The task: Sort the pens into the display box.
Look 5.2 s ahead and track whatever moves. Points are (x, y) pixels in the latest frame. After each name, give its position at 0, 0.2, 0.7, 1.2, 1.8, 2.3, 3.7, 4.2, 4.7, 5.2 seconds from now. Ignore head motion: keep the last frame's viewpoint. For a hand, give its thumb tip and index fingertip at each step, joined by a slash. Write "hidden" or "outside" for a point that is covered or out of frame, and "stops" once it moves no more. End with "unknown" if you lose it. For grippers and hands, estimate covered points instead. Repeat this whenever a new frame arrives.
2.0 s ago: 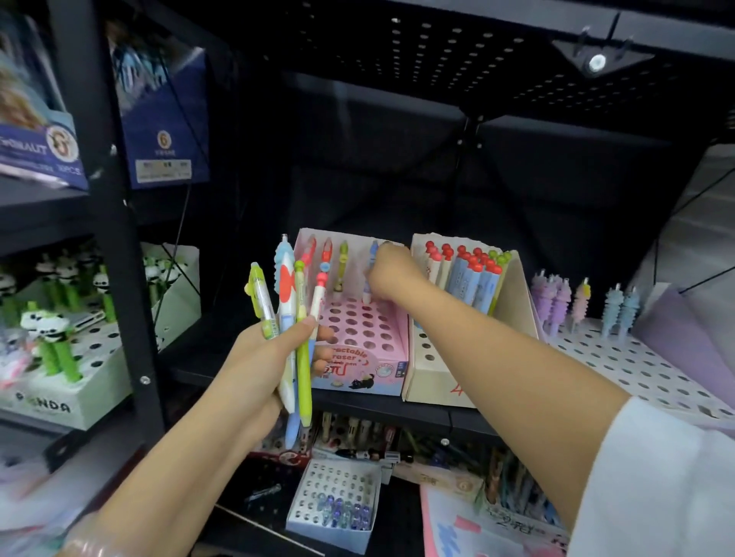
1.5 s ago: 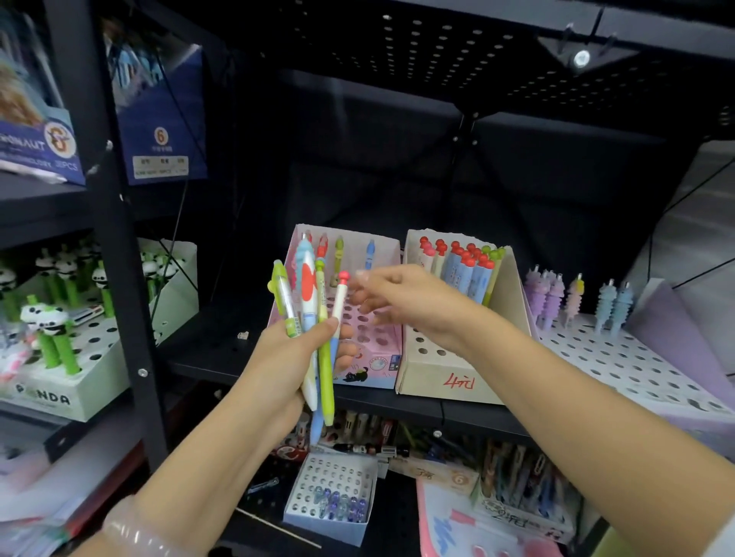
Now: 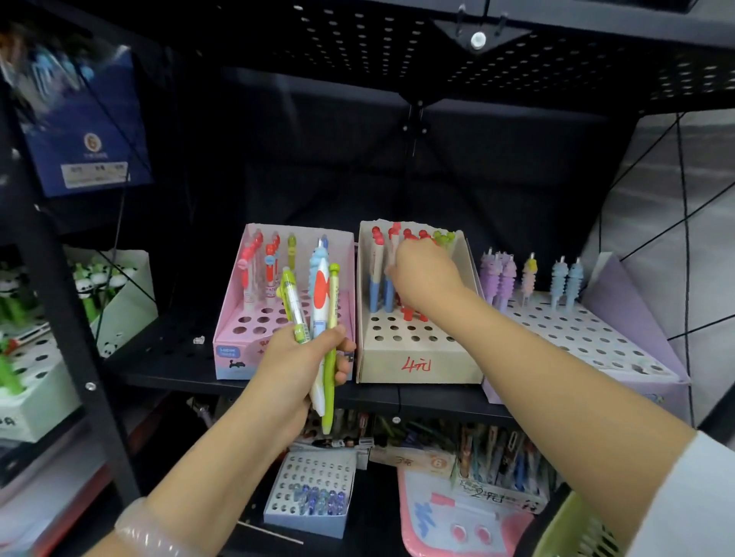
green pen with ball top: (331, 348) (327, 347) (455, 237) (468, 251) (451, 272) (452, 264) stops
blue eraser pen with red patch: (320, 310) (317, 309) (328, 309) (358, 312) (357, 314) (361, 308) (335, 262) stops
blue unicorn pen: (316, 276) (315, 272) (319, 303) (344, 312) (345, 311) (348, 305) (250, 317) (248, 318) (256, 311) (377, 310)
green retractable eraser pen: (299, 325) (294, 325) (308, 330) (325, 332) (318, 331) (328, 340) (221, 347) (220, 346) (226, 340) (357, 339)
left hand: (343, 325)/(347, 329) (340, 325)/(345, 328) (347, 321)/(342, 333) (356, 322)/(365, 329) (352, 320)/(364, 320) (359, 318)/(377, 323) (244, 327)/(264, 328) (246, 328)/(261, 322) (254, 325)/(269, 316) (384, 324)/(398, 328)
right hand: (400, 264)/(398, 270) (350, 264)/(354, 292) (463, 192)/(462, 207) (473, 228)/(483, 226) (461, 259)/(469, 274) (370, 348)/(350, 337) (325, 230)/(340, 217) (331, 244)/(342, 226) (307, 239)/(320, 255) (384, 278)/(374, 284)

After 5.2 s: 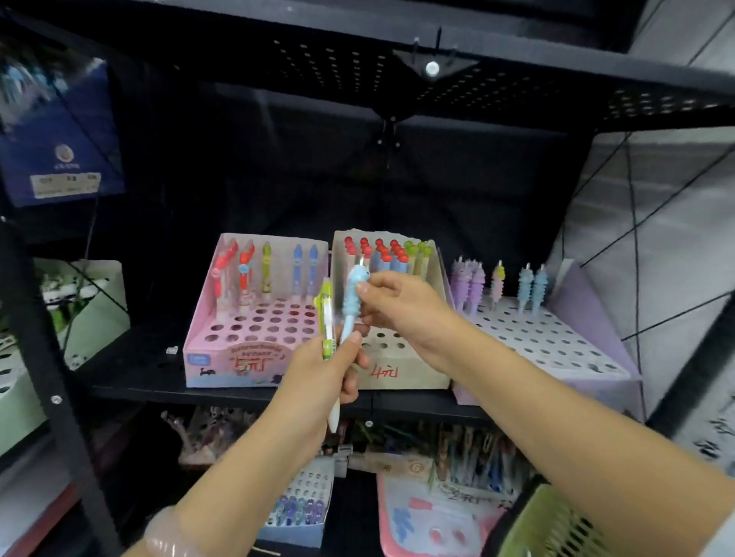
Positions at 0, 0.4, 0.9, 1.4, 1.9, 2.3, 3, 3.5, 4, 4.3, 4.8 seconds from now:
blue unicorn pen: (349, 316) (553, 275) (557, 285) (556, 289) stops
green retractable eraser pen: (328, 345) (437, 330) (469, 322) (455, 311) (347, 232) (282, 258) (279, 254) (280, 269) stops
left hand: (355, 329)/(368, 333) (447, 323)/(452, 329) (464, 311)/(479, 306) (451, 317)/(461, 311) (311, 295)/(323, 282) (217, 308)/(225, 281) (214, 321)/(220, 291) (214, 321)/(220, 294) (344, 358)/(360, 340) (491, 527)/(514, 535) outside
right hand: (355, 285)/(345, 291) (558, 248)/(569, 254) (561, 271)/(571, 269) (493, 258)/(490, 267) (364, 189)/(368, 192) (290, 235)/(294, 232) (285, 226)/(288, 226) (288, 249)/(282, 240) (347, 276)/(334, 266) (530, 506)/(509, 494) outside

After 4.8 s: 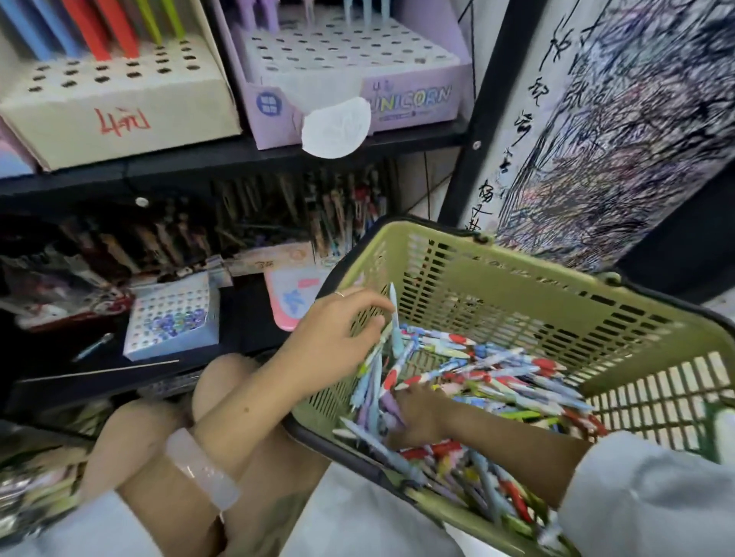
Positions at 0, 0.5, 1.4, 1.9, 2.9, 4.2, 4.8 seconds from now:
purple unicorn pen: hidden hidden (445, 275) (387, 189) outside outside outside
purple unicorn pen: hidden hidden (430, 298) (364, 231) (168, 97) outside outside
purple unicorn pen: hidden hidden (442, 316) (375, 260) (152, 119) (165, 128) (151, 110)
purple unicorn pen: hidden hidden (423, 316) (342, 256) (133, 102) (137, 113) (116, 106)
left hand: (383, 312)/(401, 308) (382, 313)/(400, 306) (456, 326)/(437, 288) (392, 257)/(393, 209) (187, 98)/(185, 99) (171, 78)/(211, 129) (158, 86)/(190, 98)
right hand: (386, 442)/(404, 418) (393, 455)/(399, 410) (409, 287)/(404, 290) (341, 213)/(341, 190) outside outside outside

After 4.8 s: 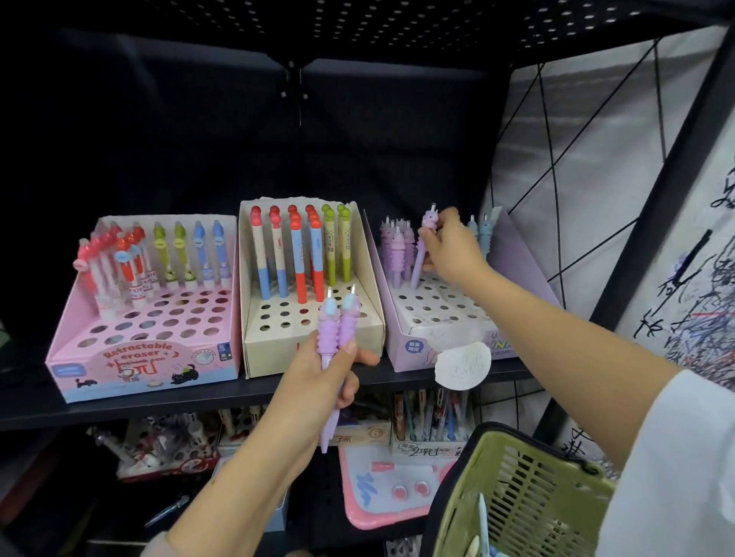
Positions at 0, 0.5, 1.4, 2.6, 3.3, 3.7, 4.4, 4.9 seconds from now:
purple unicorn pen: (423, 247) (412, 258) hidden hidden hidden hidden hidden hidden
purple unicorn pen: (342, 356) (342, 359) (416, 244) (402, 266) stops
purple unicorn pen: (327, 358) (327, 361) (332, 362) (434, 247) (419, 266) stops
left hand: (349, 338)/(366, 345) (347, 335)/(361, 337) (339, 325)/(352, 330) (369, 344)/(373, 317) (365, 356)/(376, 332) (463, 464)/(486, 460) outside outside
right hand: (422, 227)/(428, 227) (409, 253)/(420, 241) (416, 203)/(430, 213) (435, 209)/(442, 218) (415, 258)/(424, 247) (488, 341)/(474, 345) outside outside

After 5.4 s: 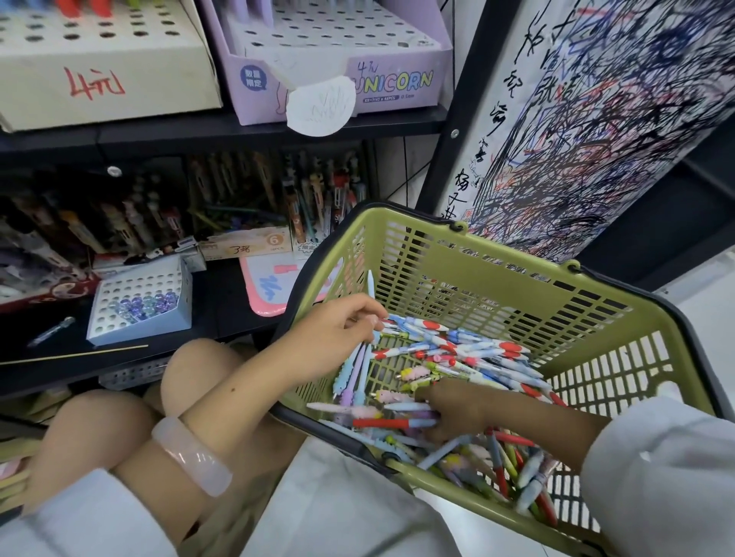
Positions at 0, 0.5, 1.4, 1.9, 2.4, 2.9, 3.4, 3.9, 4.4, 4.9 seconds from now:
blue and red pen: (402, 423) (407, 238) (228, 137) (171, 131) outside outside outside outside stops
blue unicorn pen: (416, 407) (413, 253) (257, 167) (141, 127) outside outside outside (64, 32) outside outside
pink unicorn pen with yellow mane: (345, 410) (410, 319) (223, 253) (75, 229) outside outside outside outside outside (164, 64)
purple unicorn pen: hidden (391, 290) (228, 202) (95, 149) outside outside outside outside outside (150, 24)
left hand: (374, 314)/(394, 316) (414, 286)/(411, 273) (272, 212)/(277, 211) (160, 185)/(151, 192) outside outside outside outside/(12, 73) (59, 39)/(56, 48) (196, 12)/(192, 34)
right hand: (422, 431)/(429, 416) (384, 249)/(370, 262) (269, 194)/(260, 202) (167, 110)/(120, 82) outside outside outside (95, 16)/outside outside outside

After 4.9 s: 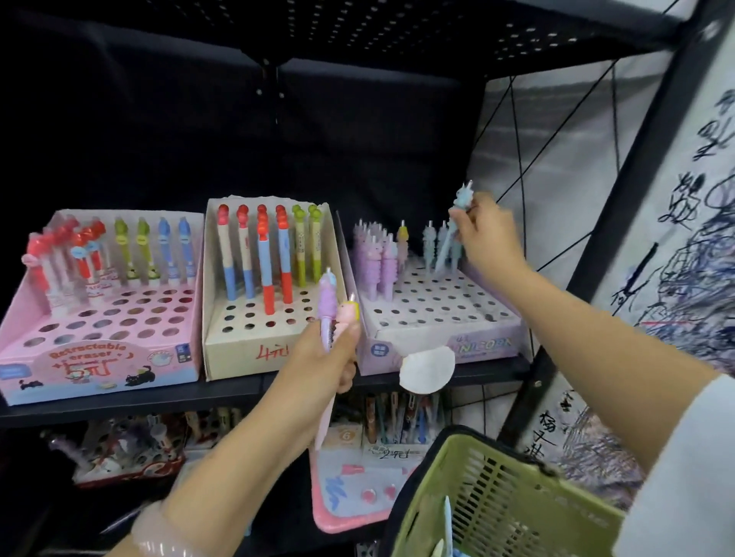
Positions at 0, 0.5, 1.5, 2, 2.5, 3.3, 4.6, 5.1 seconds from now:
blue unicorn pen: (451, 230) (435, 257) stops
pink unicorn pen with yellow mane: (335, 368) (339, 364) (428, 236) (408, 228) (391, 232) (394, 240) stops
purple unicorn pen: (326, 331) (331, 318) (349, 311) (340, 311) (334, 308) (323, 315) (378, 280) (381, 296)
left hand: (355, 322)/(351, 338) (348, 320)/(361, 327) (350, 315)/(363, 322) (336, 320)/(352, 324) (331, 317)/(348, 321) (325, 321)/(334, 311) (325, 354)/(337, 333) (412, 547)/(432, 548)
right hand: (452, 205)/(458, 207) (433, 242)/(440, 246) (432, 201)/(443, 197) (409, 196)/(421, 195) (387, 212)/(389, 206) (405, 218)/(404, 203) (377, 269)/(381, 258) outside

